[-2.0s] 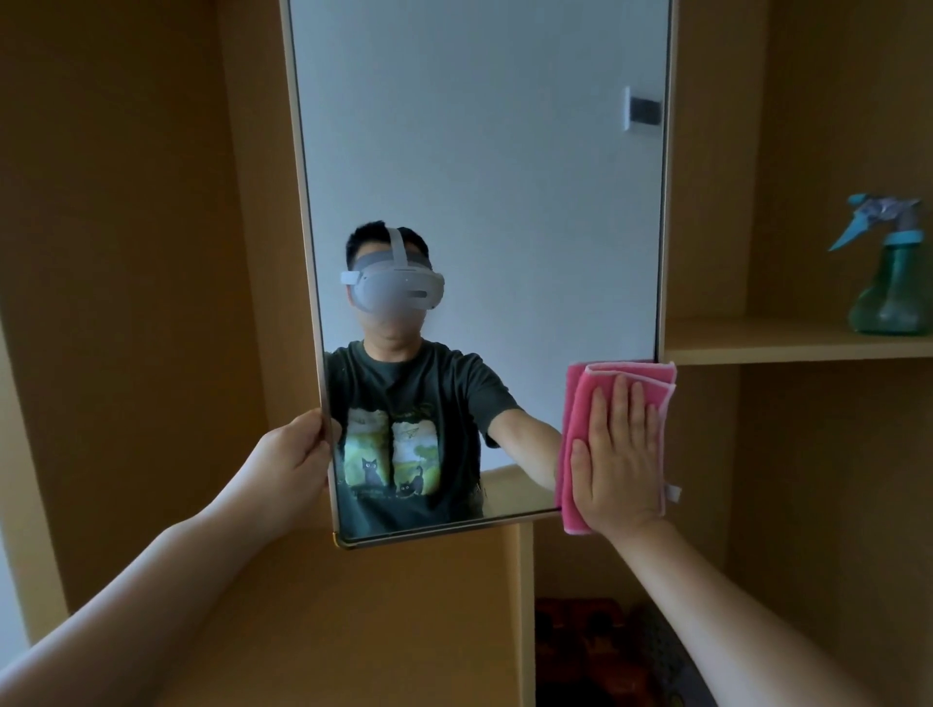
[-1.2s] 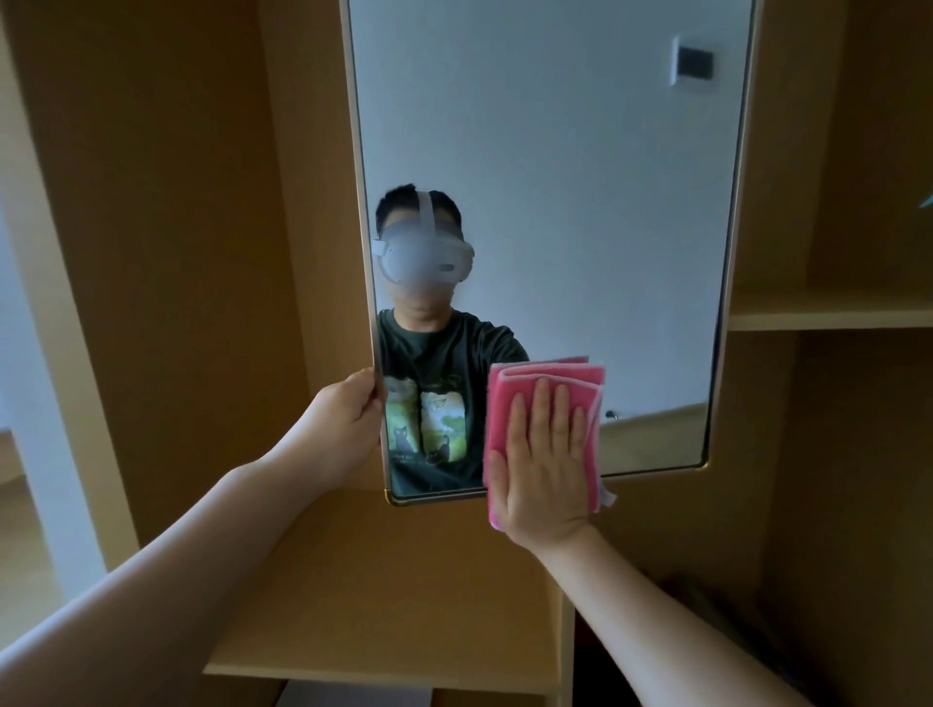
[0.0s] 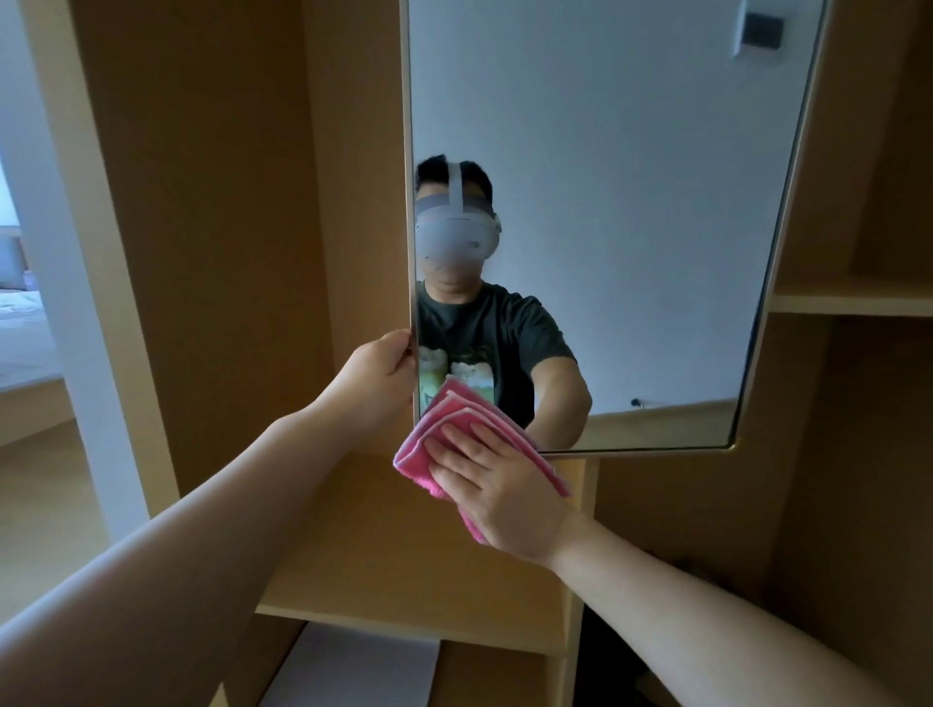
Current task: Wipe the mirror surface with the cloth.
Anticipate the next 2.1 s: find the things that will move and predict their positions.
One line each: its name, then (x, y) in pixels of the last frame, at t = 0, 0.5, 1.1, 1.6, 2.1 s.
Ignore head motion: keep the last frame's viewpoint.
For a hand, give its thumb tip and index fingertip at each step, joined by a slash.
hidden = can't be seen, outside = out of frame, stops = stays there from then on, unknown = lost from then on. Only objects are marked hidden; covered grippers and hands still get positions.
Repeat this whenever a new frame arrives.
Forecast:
pink cleaning cloth: (466, 445) (399, 418) outside outside outside
left hand: (413, 354)/(428, 366) (334, 307)/(364, 310) outside outside outside
right hand: (451, 485)/(426, 454) (368, 343)/(364, 366) outside outside outside

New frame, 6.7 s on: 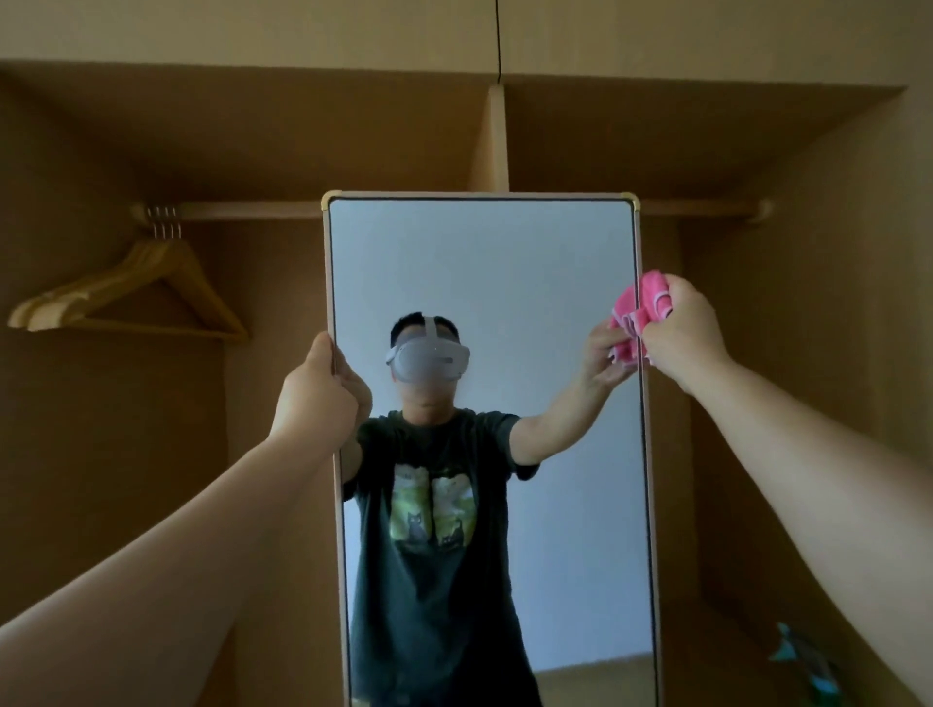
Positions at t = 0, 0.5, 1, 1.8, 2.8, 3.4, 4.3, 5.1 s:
pink cleaning cloth: hidden (655, 355) (657, 392) (660, 444) (663, 554) (665, 603) (670, 664) outside

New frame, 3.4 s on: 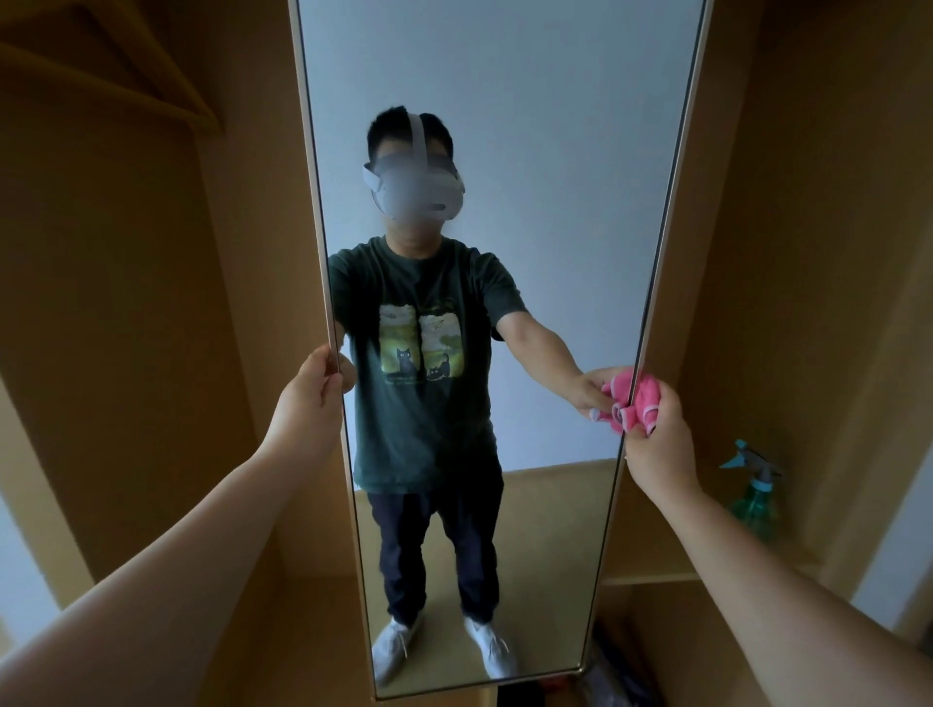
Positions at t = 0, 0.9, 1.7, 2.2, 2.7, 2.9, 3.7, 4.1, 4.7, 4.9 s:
pink cleaning cloth: (644, 405) (637, 453) (625, 508) (616, 546) (612, 574) (611, 583) (603, 624) (597, 651) (590, 645) (526, 569)
left hand: (332, 376)/(346, 359) (340, 465)/(353, 445) (352, 513)/(358, 519) (352, 520)/(356, 529) (350, 568)/(352, 547) (354, 592)/(364, 578) (359, 605)/(361, 610) (362, 602)/(362, 608) (384, 620)/(381, 647) (446, 569)/(447, 579)
right hand: (622, 418)/(647, 381) (616, 463)/(634, 430) (611, 519)/(622, 487) (601, 552)/(608, 526) (600, 589)/(606, 559) (598, 595)/(604, 564) (593, 632)/(593, 604) (586, 664)/(584, 637) (579, 648)/(590, 619) (519, 581)/(527, 540)

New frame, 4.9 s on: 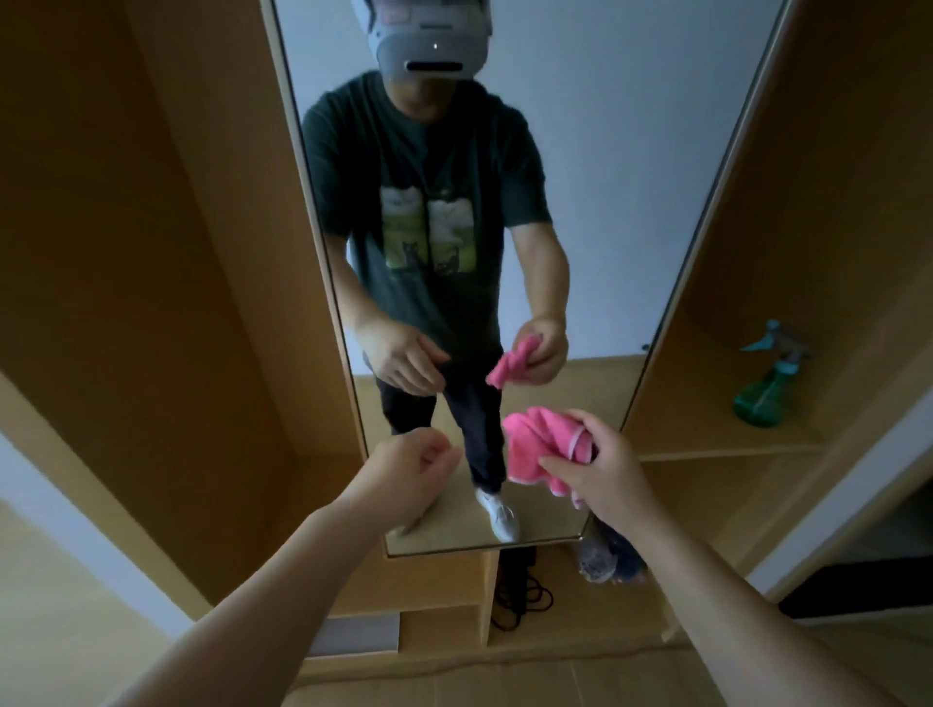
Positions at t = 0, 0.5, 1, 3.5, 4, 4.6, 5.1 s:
pink cleaning cloth: (545, 448) (416, 196) outside hidden hidden outside (279, 48)
left hand: (458, 448)/(458, 458) (402, 174)/(387, 153) outside unknown
right hand: (537, 460)/(546, 419) (448, 210)/(456, 164) outside unknown

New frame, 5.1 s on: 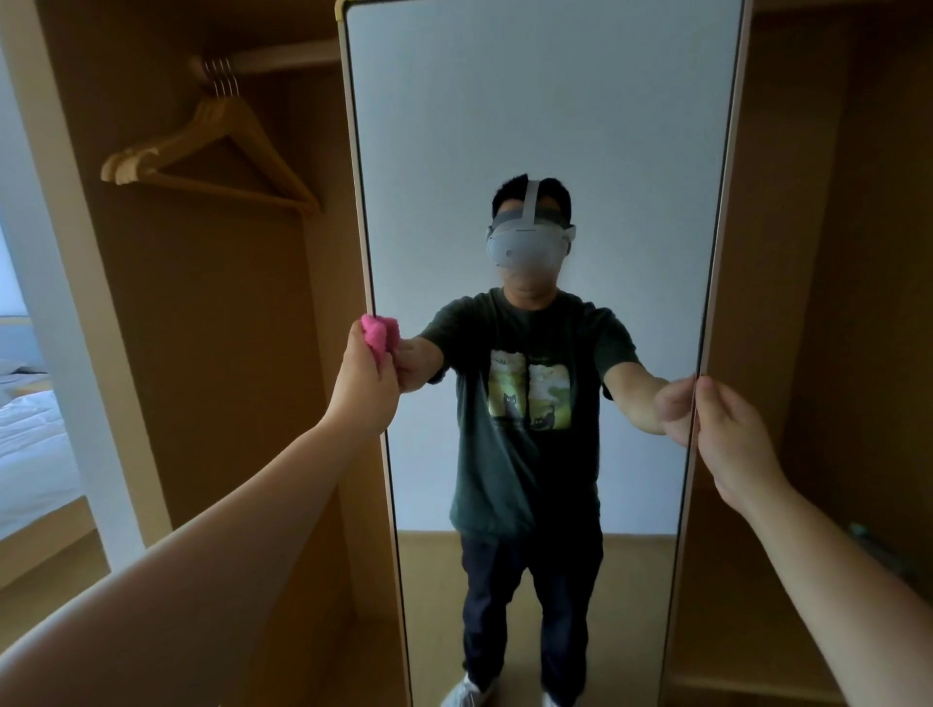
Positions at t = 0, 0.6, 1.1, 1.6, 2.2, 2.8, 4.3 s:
pink cleaning cloth: (375, 337) (380, 398) (382, 437) (388, 473) (389, 503) (392, 533) (403, 638)
left hand: (382, 348)/(392, 324) (380, 394)/(409, 389) (386, 430)/(404, 423) (394, 470)/(407, 458) (395, 490)/(404, 481) (399, 541)/(401, 514) (406, 649)/(408, 615)
right hand: (703, 376)/(670, 389) (699, 416)/(674, 420) (695, 446)/(670, 451) (692, 481)/(674, 476) (689, 515)/(675, 509) (683, 551)/(666, 550) (681, 665)/(674, 676)

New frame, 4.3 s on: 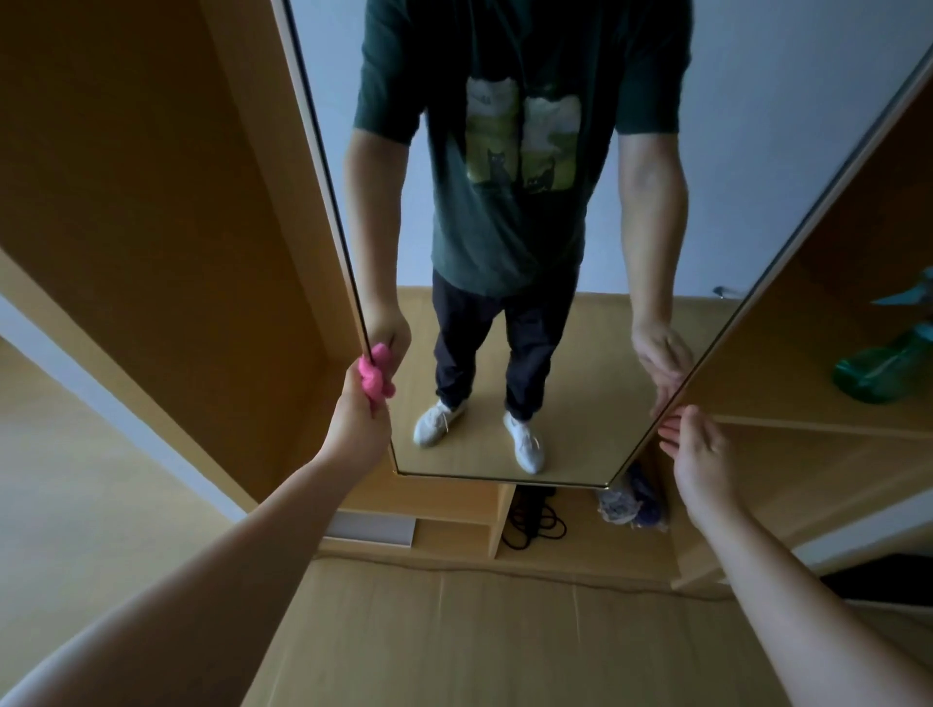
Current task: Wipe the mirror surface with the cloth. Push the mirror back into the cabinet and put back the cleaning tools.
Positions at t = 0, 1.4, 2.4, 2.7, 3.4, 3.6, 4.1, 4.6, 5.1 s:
pink cleaning cloth: (373, 380) (391, 459) (481, 490) (505, 493) (569, 503) (596, 519) (585, 509) (560, 425) (525, 159)
left hand: (378, 392)/(378, 358) (393, 470)/(397, 439) (485, 517)/(482, 492) (514, 516)/(504, 491) (580, 523)/(557, 495) (588, 545)/(582, 508) (564, 529)/(574, 494) (532, 406)/(551, 377) (640, 64)/(569, 33)
right hand: (689, 404)/(669, 412) (630, 451)/(624, 450) (630, 457)/(621, 455) (640, 461)/(621, 453) (629, 454)/(621, 453) (630, 456)/(622, 455) (648, 485)/(632, 472) (587, 402)/(589, 377) (678, 188)/outside

